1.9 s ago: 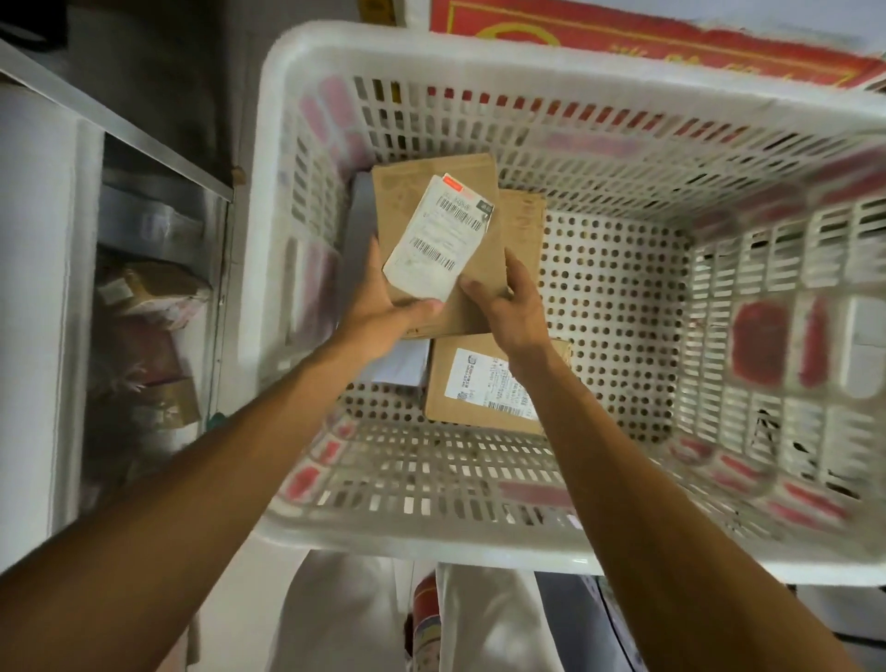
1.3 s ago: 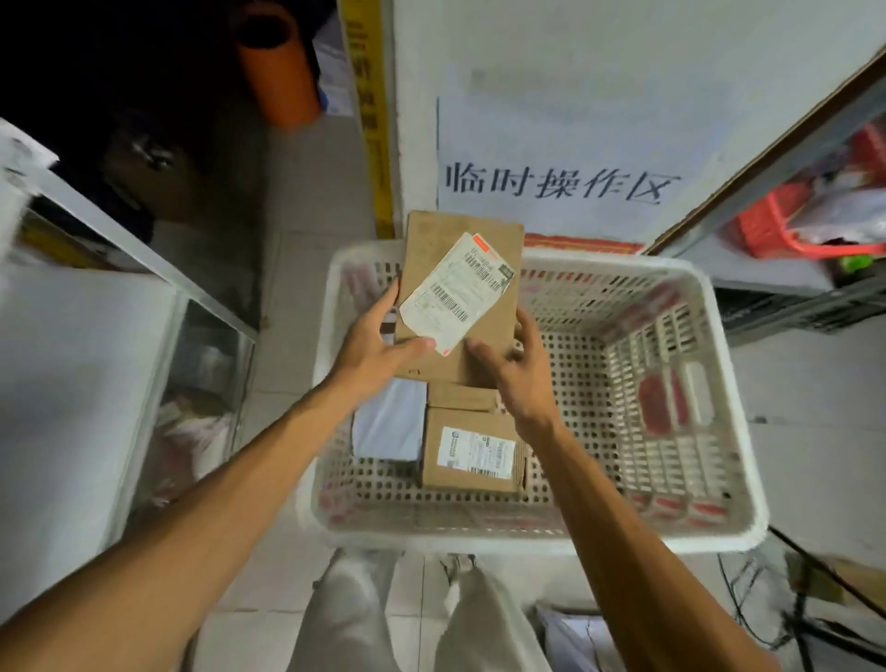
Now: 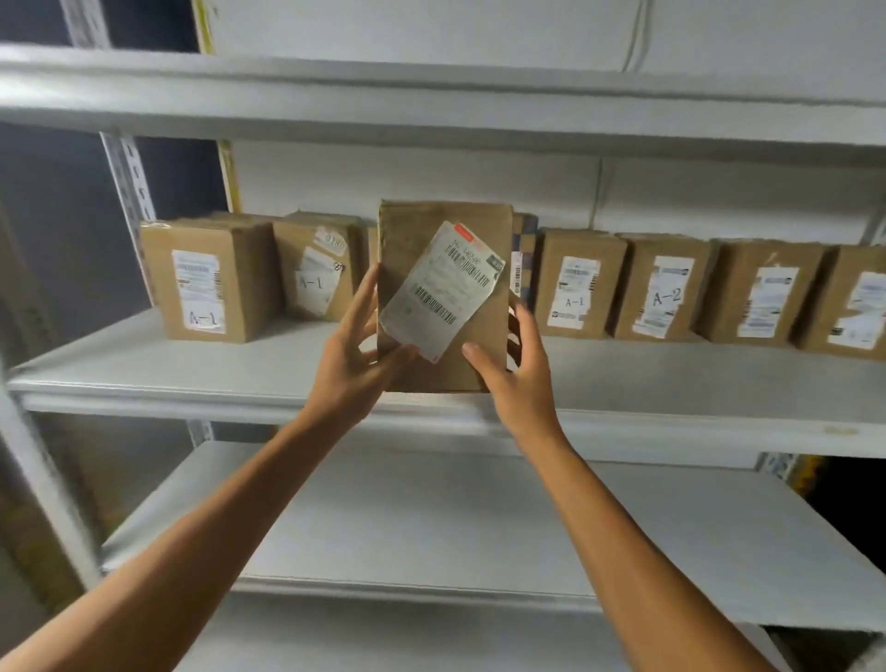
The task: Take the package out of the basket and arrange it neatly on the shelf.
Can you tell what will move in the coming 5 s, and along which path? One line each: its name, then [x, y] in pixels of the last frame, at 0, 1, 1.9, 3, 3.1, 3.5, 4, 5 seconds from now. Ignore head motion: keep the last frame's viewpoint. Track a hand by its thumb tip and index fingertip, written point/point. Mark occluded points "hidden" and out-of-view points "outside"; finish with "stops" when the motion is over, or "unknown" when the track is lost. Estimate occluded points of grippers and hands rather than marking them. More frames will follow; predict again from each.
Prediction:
cardboard box with tilted red-cornered label: [444, 295] [318, 284] [309, 285] stops
left hand: [415, 347]/[376, 266] [298, 321]/[277, 263] [451, 349]/[472, 310] outside outside outside outside outside
right hand: [466, 342]/[505, 292] [324, 318]/[358, 282] [463, 357]/[495, 320] outside outside unknown

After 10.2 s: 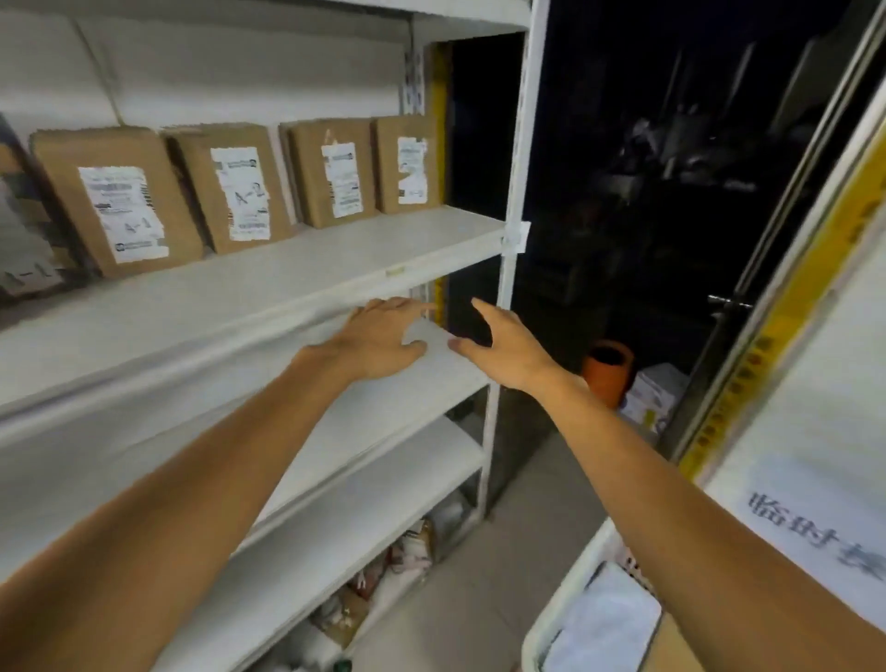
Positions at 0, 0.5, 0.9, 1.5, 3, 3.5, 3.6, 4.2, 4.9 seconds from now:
cardboard box with upside-down A-2 label: [667, 651] [667, 651] [667, 651] outside outside [766, 550] [731, 512] [532, 332] [192, 217]
left hand: [424, 340]/[430, 299] [655, 515]/[673, 488] [674, 623]/[683, 602] outside/[681, 654] outside [728, 556]/[724, 519] [700, 518]/[687, 478] [547, 365]/[519, 305] [132, 256]/[39, 167]
right hand: [449, 338]/[471, 295] [678, 532]/[696, 521] [700, 634]/[720, 639] outside outside [799, 582]/[831, 572] [763, 539]/[795, 527] [594, 363]/[606, 344] [158, 243]/[241, 162]

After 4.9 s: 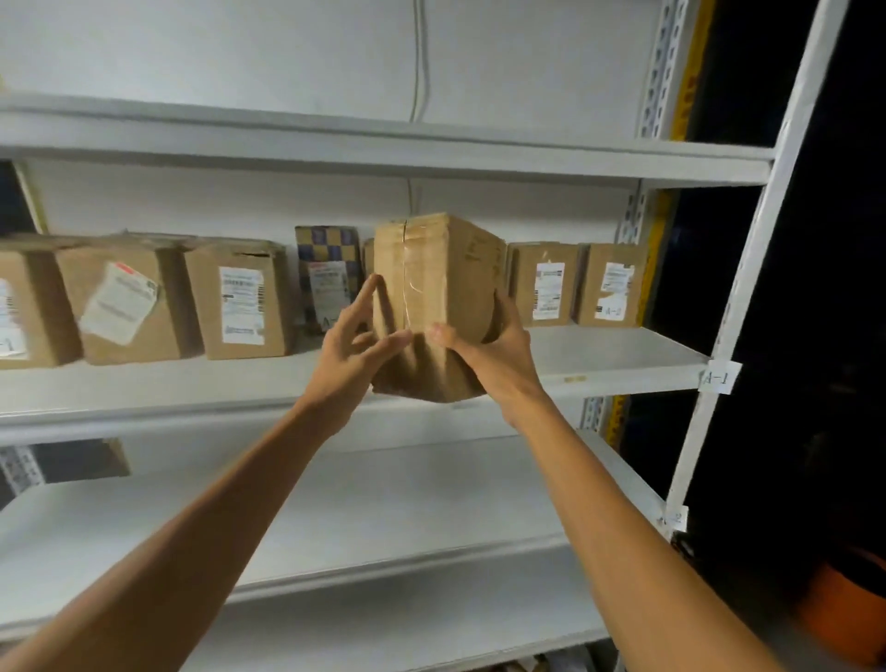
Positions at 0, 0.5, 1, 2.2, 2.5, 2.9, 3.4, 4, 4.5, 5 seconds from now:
cardboard box with upside-down A-2 label: [438, 306] [341, 313] [352, 315] [331, 301] stops
left hand: [412, 332]/[386, 276] [297, 333]/[320, 322] [341, 332]/[310, 293] [326, 332]/[304, 281] [332, 338]/[310, 295] [357, 344]/[356, 316] [615, 500]/[632, 465] outside outside outside
right hand: [427, 328]/[485, 283] [362, 310]/[364, 295] [395, 305]/[393, 287] [347, 323]/[354, 315] [352, 325]/[353, 315] [389, 339]/[396, 321] [635, 511]/[663, 479] outside outside outside

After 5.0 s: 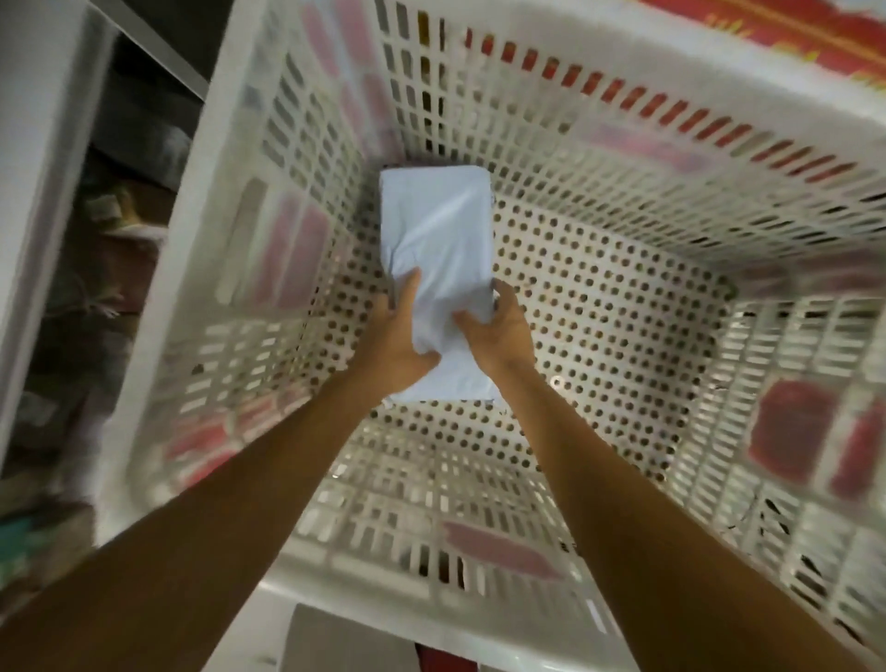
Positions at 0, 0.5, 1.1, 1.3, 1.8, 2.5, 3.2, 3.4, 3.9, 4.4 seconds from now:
pale blue plastic mailer package: [439, 281] [458, 293] [466, 268] [443, 239] hidden hidden hidden hidden hidden hidden
left hand: [438, 350]/[409, 270] [464, 358]/[425, 296] [391, 348]/[398, 307] [279, 335]/[320, 350] unknown
right hand: [452, 306]/[489, 282] [494, 332]/[510, 301] [516, 372]/[537, 324] [529, 403]/[568, 327] unknown

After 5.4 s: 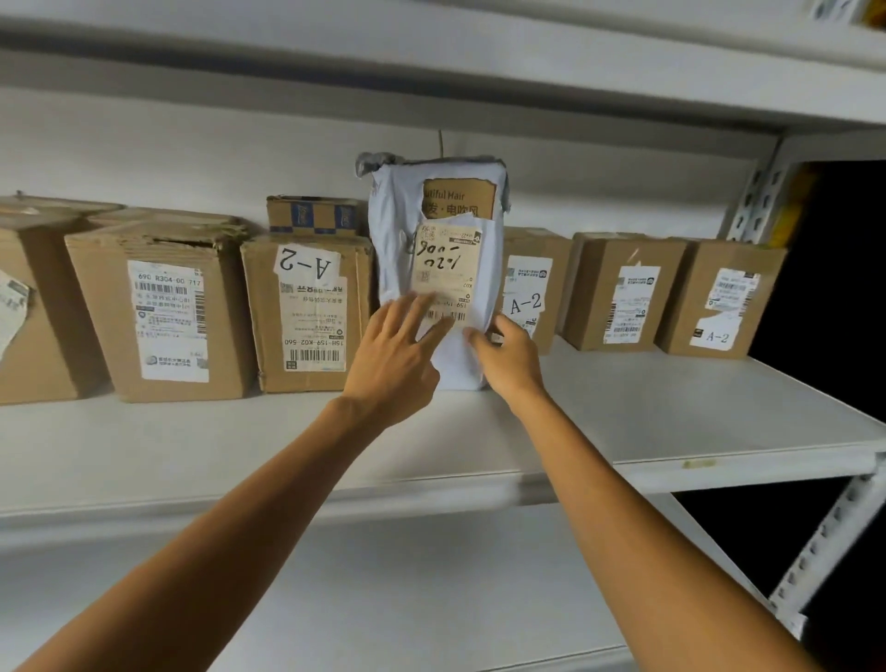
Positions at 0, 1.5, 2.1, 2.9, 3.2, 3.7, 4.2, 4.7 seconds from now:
pale blue plastic mailer package: [439, 273] [425, 270] stops
small cardboard box with white shipping label: [626, 291] [624, 289] [589, 288] stops
small cardboard box with A-2 below its barcode: [723, 298] [705, 297] [664, 292] [647, 292] [660, 296] stops
left hand: [427, 363]/[444, 314] [659, 292]/[675, 238] [620, 294]/[637, 238] [612, 297]/[632, 237] [625, 333]/[637, 286] [569, 382]/[587, 337] [390, 383]/[401, 317] [341, 376]/[337, 300]
right hand: [467, 329]/[472, 329] [711, 301]/[737, 287] [667, 299]/[691, 289] [654, 306]/[688, 286] [665, 323]/[674, 303] [599, 357]/[601, 330] [487, 356]/[500, 318] [429, 324]/[454, 323]

